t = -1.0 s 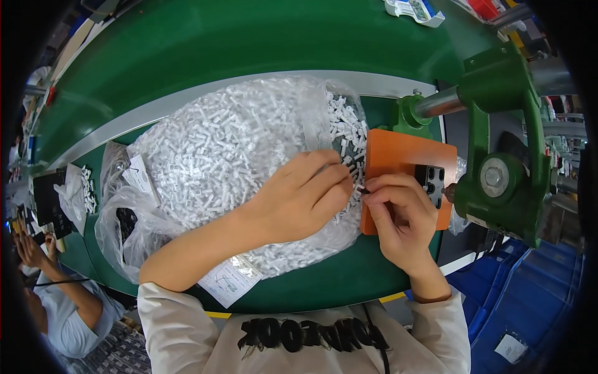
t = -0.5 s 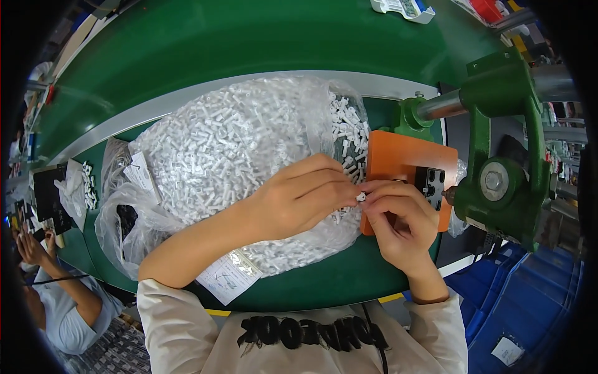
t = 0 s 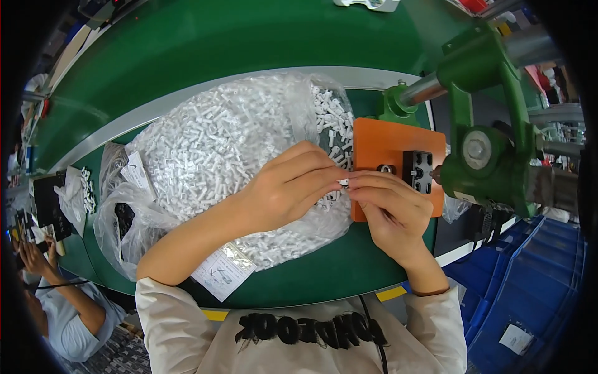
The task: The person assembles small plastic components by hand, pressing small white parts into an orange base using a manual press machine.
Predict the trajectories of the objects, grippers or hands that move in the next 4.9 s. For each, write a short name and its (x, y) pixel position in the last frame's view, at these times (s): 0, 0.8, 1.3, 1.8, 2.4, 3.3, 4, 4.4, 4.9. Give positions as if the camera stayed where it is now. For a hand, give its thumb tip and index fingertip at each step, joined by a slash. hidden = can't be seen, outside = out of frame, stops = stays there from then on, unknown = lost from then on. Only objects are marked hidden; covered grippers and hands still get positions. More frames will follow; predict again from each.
small white plastic part: (343, 182) (388, 203) (383, 201) (382, 201) (384, 204) (387, 219) (406, 175) (413, 171) (416, 174)
left hand: (335, 192)/(344, 177) (373, 204)/(389, 193) (375, 205)/(385, 196) (375, 205)/(384, 195) (372, 204)/(385, 197) (373, 215)/(388, 206) (386, 179)/(385, 169) (397, 170)/(400, 163) (388, 185)/(401, 174)
right hand: (360, 195)/(357, 192) (457, 199)/(456, 191) (442, 195)/(443, 192) (462, 199)/(463, 198) (392, 210)/(401, 202) (385, 222)/(394, 212) (388, 243)/(394, 238) (385, 241)/(389, 236) (391, 240)/(396, 234)

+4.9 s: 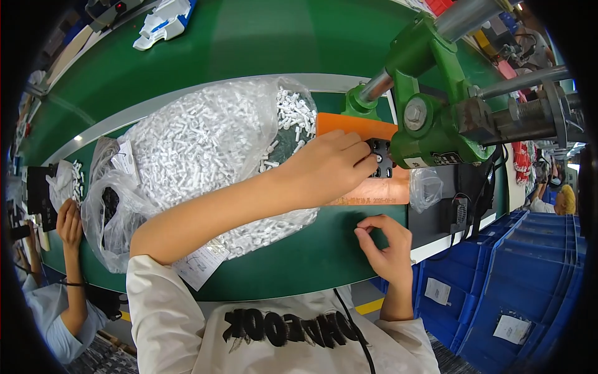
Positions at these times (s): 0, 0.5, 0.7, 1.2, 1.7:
left hand: (353, 175)/(364, 163) (322, 199)/(344, 169) (314, 210)/(344, 175) (316, 212)/(345, 179) (314, 212)/(342, 180)
right hand: (362, 230)/(365, 224) (564, 166)/(560, 120) (561, 174)/(554, 146) (478, 251)/(452, 232) (478, 244)/(462, 225)

